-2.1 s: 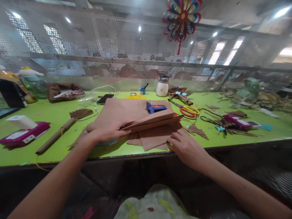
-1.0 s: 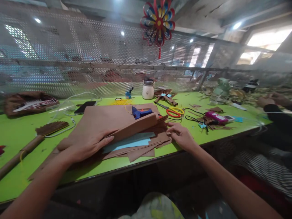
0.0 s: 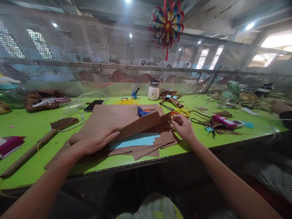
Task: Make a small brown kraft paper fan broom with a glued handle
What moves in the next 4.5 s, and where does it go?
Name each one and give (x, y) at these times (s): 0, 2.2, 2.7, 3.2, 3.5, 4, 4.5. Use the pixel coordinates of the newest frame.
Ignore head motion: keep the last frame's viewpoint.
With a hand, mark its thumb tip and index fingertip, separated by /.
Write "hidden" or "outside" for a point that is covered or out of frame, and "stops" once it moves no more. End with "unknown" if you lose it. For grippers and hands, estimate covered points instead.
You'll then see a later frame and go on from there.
large brown kraft paper sheet: (120, 122) (124, 118) (123, 117) (124, 121) (124, 119) (125, 122) (125, 121)
stack of brown kraft paper: (135, 129) (122, 147) stops
left hand: (117, 136)/(120, 129) (94, 131)/(91, 133) (89, 122)/(91, 122) unknown
right hand: (172, 121)/(172, 119) (160, 121)/(157, 122) (158, 121)/(161, 126) (157, 123)/(161, 126) (158, 124)/(161, 127) unknown

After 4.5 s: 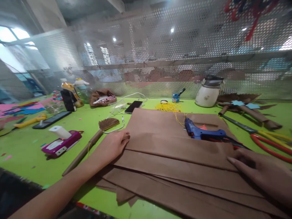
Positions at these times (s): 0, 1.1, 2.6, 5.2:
large brown kraft paper sheet: (169, 134) (167, 132) (163, 134) (162, 131)
left hand: (127, 139)/(129, 136) (127, 136)/(126, 138) (137, 150)/(156, 147) unknown
right hand: (227, 158)/(235, 162) (228, 154)/(233, 156) (198, 171)/(191, 165) (242, 197)/(236, 168)

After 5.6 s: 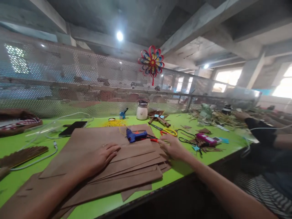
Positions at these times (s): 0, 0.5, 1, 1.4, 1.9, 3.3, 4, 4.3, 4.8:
blue hot glue gun: (135, 135) (135, 135) (136, 138) (145, 133) stops
red and black utility knife: (153, 139) (153, 139) (144, 136) (156, 126) (162, 123) (162, 145) (165, 150) stops
left hand: (116, 154)/(120, 148) (117, 154)/(121, 149) (117, 156)/(121, 151) (117, 156)/(121, 152) (117, 156)/(121, 151) (117, 156)/(122, 150) (120, 160)/(126, 151) stops
right hand: (160, 142)/(159, 142) (157, 136)/(155, 136) (149, 138)/(150, 136) (161, 128)/(161, 129) (169, 120)/(168, 121) (164, 146)/(161, 143) (171, 154)/(167, 149) (175, 155)/(169, 150) (172, 154)/(168, 151)

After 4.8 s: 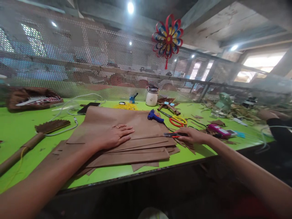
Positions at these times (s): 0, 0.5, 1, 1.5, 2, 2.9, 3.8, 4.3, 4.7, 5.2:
red and black utility knife: (173, 135) (172, 135) (170, 136) (168, 137) (167, 137) (166, 140) (160, 141) (158, 141) (159, 144) (158, 144)
right hand: (179, 139)/(175, 136) (178, 138)/(174, 137) (178, 140)/(173, 137) (176, 140)/(171, 138) (178, 142)/(168, 134) (176, 146)/(167, 139) (169, 146)/(161, 139) (168, 145)/(161, 138) (167, 149)/(159, 142) (169, 151)/(157, 141)

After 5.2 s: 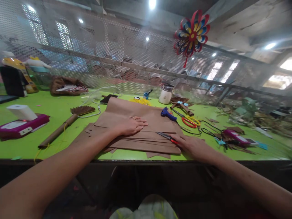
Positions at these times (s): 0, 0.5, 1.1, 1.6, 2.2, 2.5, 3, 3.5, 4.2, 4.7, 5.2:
red and black utility knife: (169, 138) (157, 136) (148, 136) (144, 137) (141, 137) (136, 137) (125, 135) (120, 134) (110, 134) (95, 145) (166, 113)
left hand: (144, 128)/(148, 125) (144, 128)/(149, 125) (144, 128)/(149, 126) (139, 124)/(141, 124) (116, 127)/(122, 127) (116, 127)/(122, 127) (114, 126)/(122, 127) (112, 125)/(121, 127) (112, 126)/(121, 128) (113, 126)/(121, 126) (131, 127)/(125, 125)
right hand: (180, 146)/(169, 136) (166, 143)/(159, 134) (155, 143)/(150, 136) (150, 143)/(147, 137) (149, 142)/(144, 136) (142, 142)/(141, 138) (131, 141)/(131, 137) (127, 138)/(125, 135) (115, 136)/(113, 134) (109, 150)/(103, 145) (174, 119)/(170, 112)

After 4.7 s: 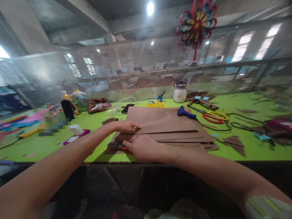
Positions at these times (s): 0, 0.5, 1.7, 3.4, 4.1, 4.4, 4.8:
red and black utility knife: (122, 147) (181, 111) hidden (184, 118) stops
brown kraft paper strip: (160, 128) (160, 128) (163, 107) (157, 119) stops
left hand: (134, 131)/(141, 129) (149, 129)/(144, 128) (154, 125)/(154, 123) (156, 114)/(165, 113) (157, 111)/(166, 115) stops
right hand: (134, 151)/(129, 147) (191, 116)/(185, 109) (178, 110)/(178, 112) (163, 121)/(164, 127) (161, 123)/(167, 130) (161, 122)/(170, 130) (166, 115)/(169, 119)

